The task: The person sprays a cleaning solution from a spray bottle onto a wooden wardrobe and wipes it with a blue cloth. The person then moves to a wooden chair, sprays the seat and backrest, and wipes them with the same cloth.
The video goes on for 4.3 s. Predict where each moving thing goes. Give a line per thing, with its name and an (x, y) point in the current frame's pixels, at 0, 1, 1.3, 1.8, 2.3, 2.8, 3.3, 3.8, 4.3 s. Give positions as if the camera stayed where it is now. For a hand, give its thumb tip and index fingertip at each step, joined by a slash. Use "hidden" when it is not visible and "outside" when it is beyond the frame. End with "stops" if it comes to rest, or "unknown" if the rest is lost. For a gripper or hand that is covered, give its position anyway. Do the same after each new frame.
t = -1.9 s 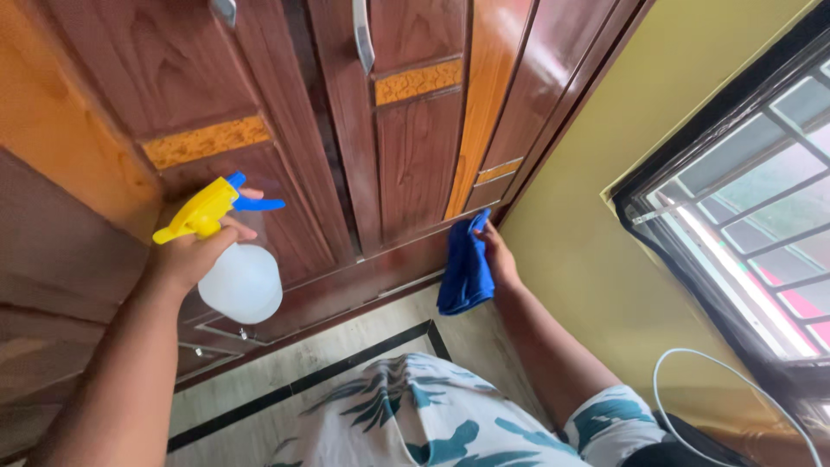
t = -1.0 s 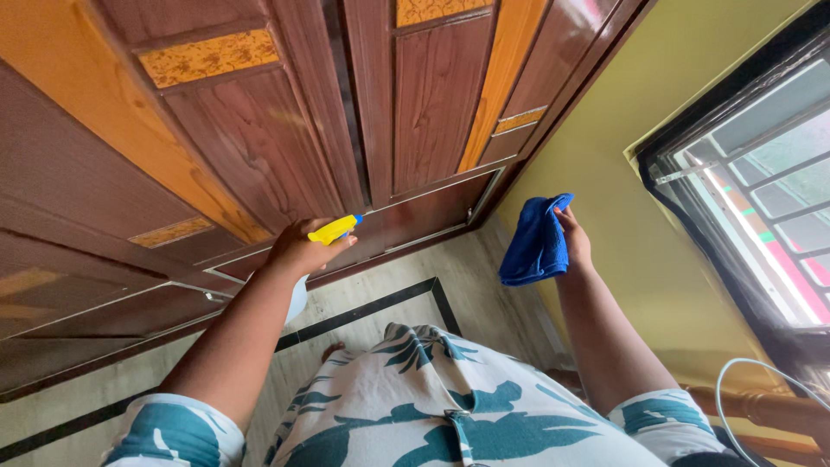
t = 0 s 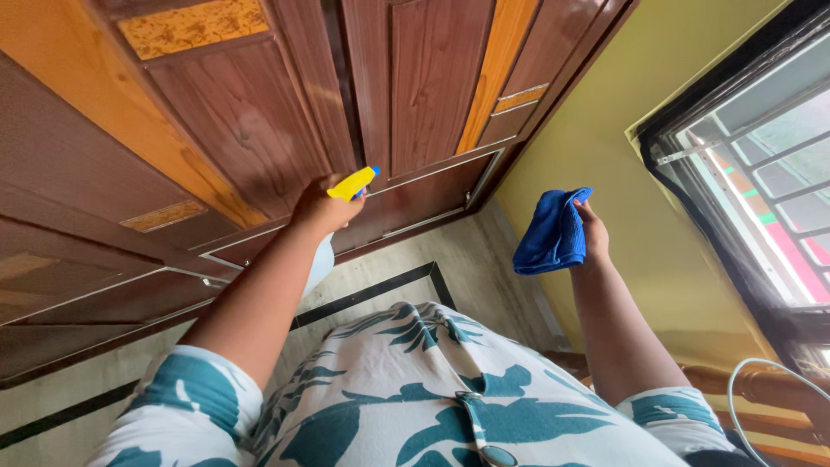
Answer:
white spray bottle with yellow and blue trigger: (327, 227) (260, 206) (263, 216) (261, 223) (257, 226) (248, 229) (257, 224) (263, 214) (254, 215)
blue cloth: (551, 233) (383, 214) (396, 234) (449, 234) (424, 225) (433, 220) (468, 224) (402, 221) (488, 161)
left hand: (364, 196)/(361, 191) (279, 180)/(285, 167) (285, 191)/(280, 175) (286, 205)/(282, 192) (272, 205)/(271, 183) (264, 209)/(260, 187) (273, 204)/(274, 182) (279, 191)/(279, 167) (267, 193)/(264, 175)
right hand: (577, 201)/(572, 186) (410, 174)/(400, 179) (420, 196)/(406, 200) (472, 198)/(461, 197) (451, 200)/(447, 199) (458, 187)/(455, 190) (484, 195)/(483, 196) (427, 192)/(438, 191) (512, 132)/(542, 111)

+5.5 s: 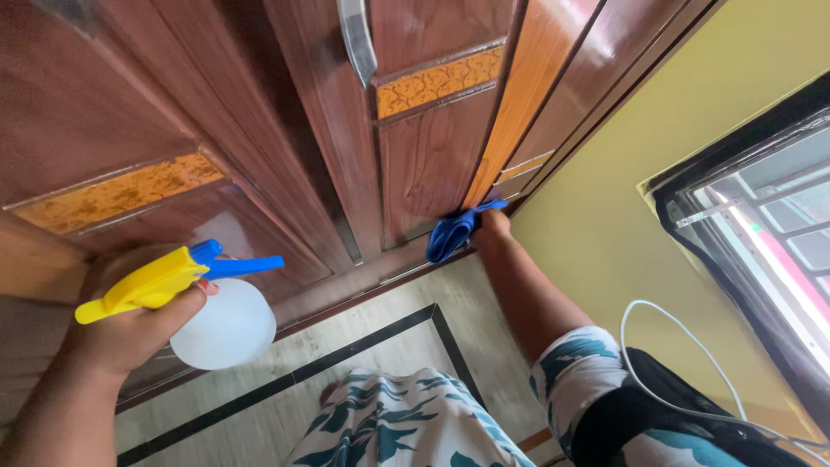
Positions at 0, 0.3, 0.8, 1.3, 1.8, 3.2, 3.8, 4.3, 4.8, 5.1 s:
white spray bottle with yellow and blue trigger: (201, 306) (212, 317) (227, 306) (221, 316) (208, 326) (261, 321) (211, 319) outside outside outside
blue cloth: (456, 232) (497, 217) (466, 219) (546, 151) (509, 207) (417, 295) (426, 340) (295, 438) outside outside
left hand: (206, 287)/(204, 268) (218, 301)/(219, 276) (228, 291)/(221, 260) (225, 300)/(219, 278) (202, 322)/(207, 293) (284, 296)/(283, 276) (237, 289)/(246, 260) outside outside outside
right hand: (484, 196)/(474, 194) (531, 187)/(524, 181) (492, 194)/(505, 180) (577, 139)/(594, 135) (546, 186)/(544, 181) (405, 271)/(393, 273) (450, 280)/(388, 290) (280, 386)/(244, 400) (161, 448)/outside outside

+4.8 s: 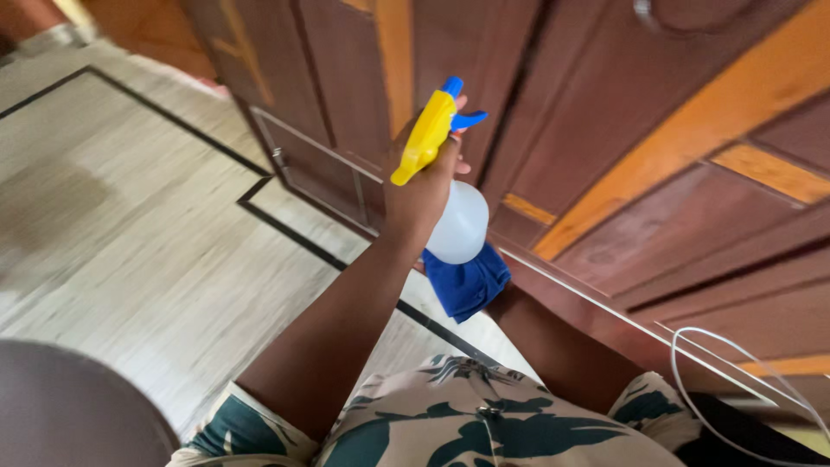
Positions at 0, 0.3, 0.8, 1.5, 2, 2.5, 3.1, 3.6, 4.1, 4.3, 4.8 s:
white spray bottle with yellow and blue trigger: (444, 188) (401, 195) (109, 188) outside outside outside outside outside outside outside outside
blue cloth: (464, 280) (440, 277) (329, 201) (9, 181) outside outside outside outside outside outside outside
left hand: (454, 134)/(457, 99) (426, 183)/(403, 107) (95, 146)/(46, 95) unknown
right hand: (452, 224)/(422, 228) (428, 216)/(395, 222) (317, 141)/(282, 158) outside outside outside outside outside outside outside outside

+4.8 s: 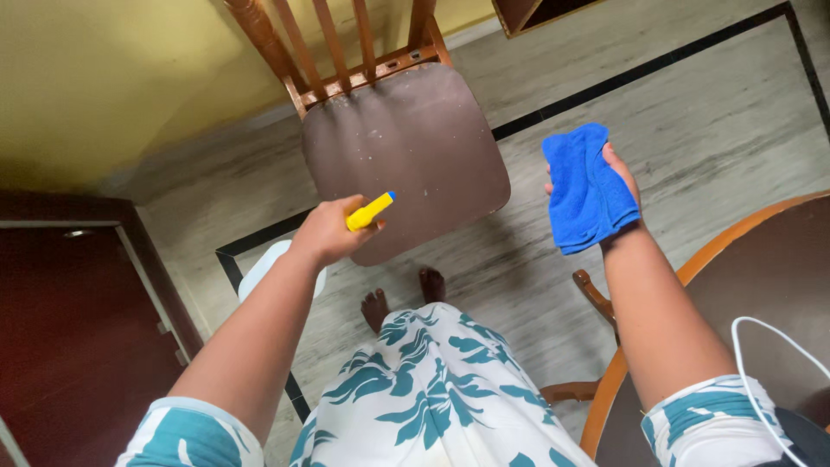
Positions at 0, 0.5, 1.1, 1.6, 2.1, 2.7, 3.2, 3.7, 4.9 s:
white spray bottle with yellow and blue trigger: (309, 249) (346, 227) (307, 278) (341, 163) (333, 161) (352, 176) (354, 177) (354, 178) (353, 169)
blue cloth: (587, 188) (583, 185) (560, 174) (508, 194) (474, 153) (408, 214) (491, 182) (410, 232) (414, 155)
left hand: (383, 227)/(371, 213) (413, 190)/(395, 187) (364, 236)/(350, 226) (349, 145)/(351, 108) (359, 151)/(344, 124) (367, 172)/(354, 155) (367, 165)/(358, 153) (369, 168)/(358, 155) (366, 165)/(353, 147)
right hand: (611, 145)/(574, 135) (598, 146)/(566, 141) (570, 134)/(543, 133) (497, 169)/(500, 161) (458, 158)/(456, 131) (389, 229)/(374, 210) (479, 187)/(475, 162) (404, 247)/(385, 223) (397, 167)/(389, 140)

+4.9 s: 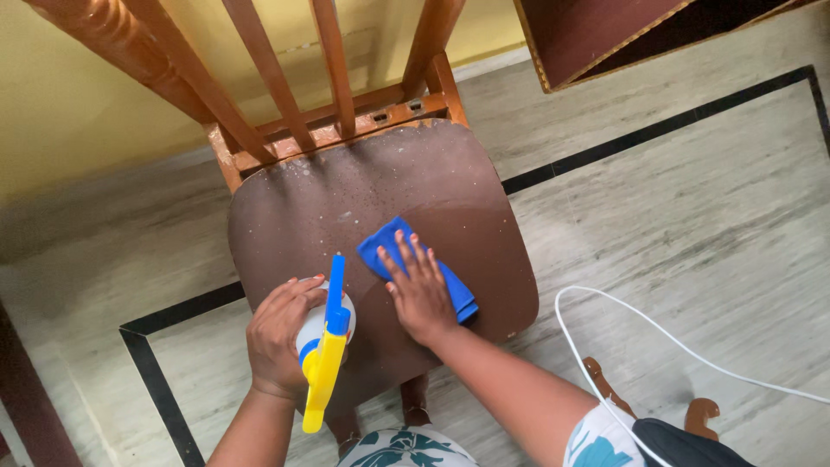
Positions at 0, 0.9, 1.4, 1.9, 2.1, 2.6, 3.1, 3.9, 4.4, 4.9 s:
white spray bottle with yellow and blue trigger: (323, 337) (326, 328) (319, 325) (326, 324) (325, 325) (313, 342) (280, 390) (281, 390) (256, 431) outside
blue cloth: (415, 270) (380, 242) (442, 170) (474, 168) (416, 171) (318, 196) (269, 267) (383, 294) (435, 316) (293, 282)
left hand: (346, 327)/(326, 298) (349, 317)/(328, 289) (342, 314)/(322, 287) (354, 319)/(329, 286) (354, 324)/(332, 288) (349, 342)/(327, 304) (317, 391)/(291, 349) (312, 383)/(288, 348) (280, 422)/(258, 392) outside/(155, 442)
right hand: (389, 284)/(381, 247) (359, 260)/(338, 229) (418, 174)/(402, 141) (449, 166)/(445, 128) (392, 174)/(383, 136) (290, 208)/(266, 172) (272, 291)/(217, 283) (366, 310)/(339, 283) (422, 330)/(390, 310) (274, 293)/(240, 269)

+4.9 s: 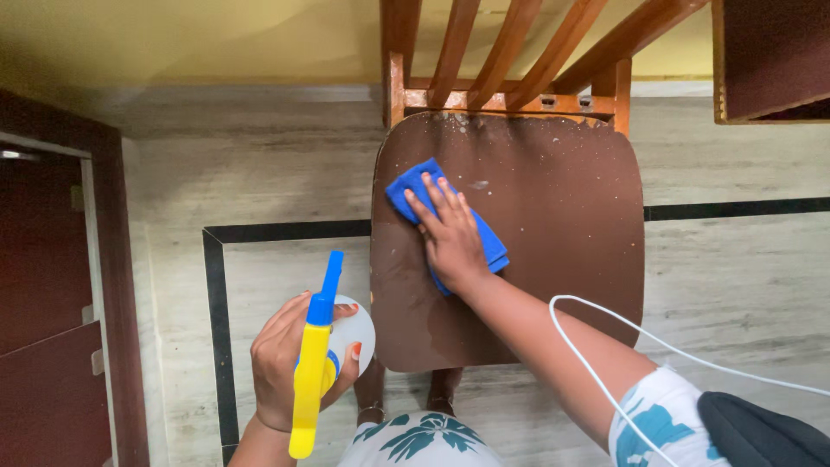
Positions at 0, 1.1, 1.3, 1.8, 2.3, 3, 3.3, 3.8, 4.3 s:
white spray bottle with yellow and blue trigger: (331, 353) (331, 362) (337, 364) (391, 350) (421, 361) hidden hidden hidden hidden
blue cloth: (445, 224) (446, 307) (426, 368) (598, 358) (643, 374) outside outside outside hidden
left hand: (355, 340)/(346, 310) (359, 349)/(345, 322) (364, 352)/(349, 322) (418, 342)/(403, 301) (459, 356)/(452, 303) unknown
right hand: (421, 228)/(406, 195) (431, 312)/(409, 277) (414, 391)/(379, 369) (589, 367)/(560, 331) (641, 365)/(617, 327) outside outside outside unknown

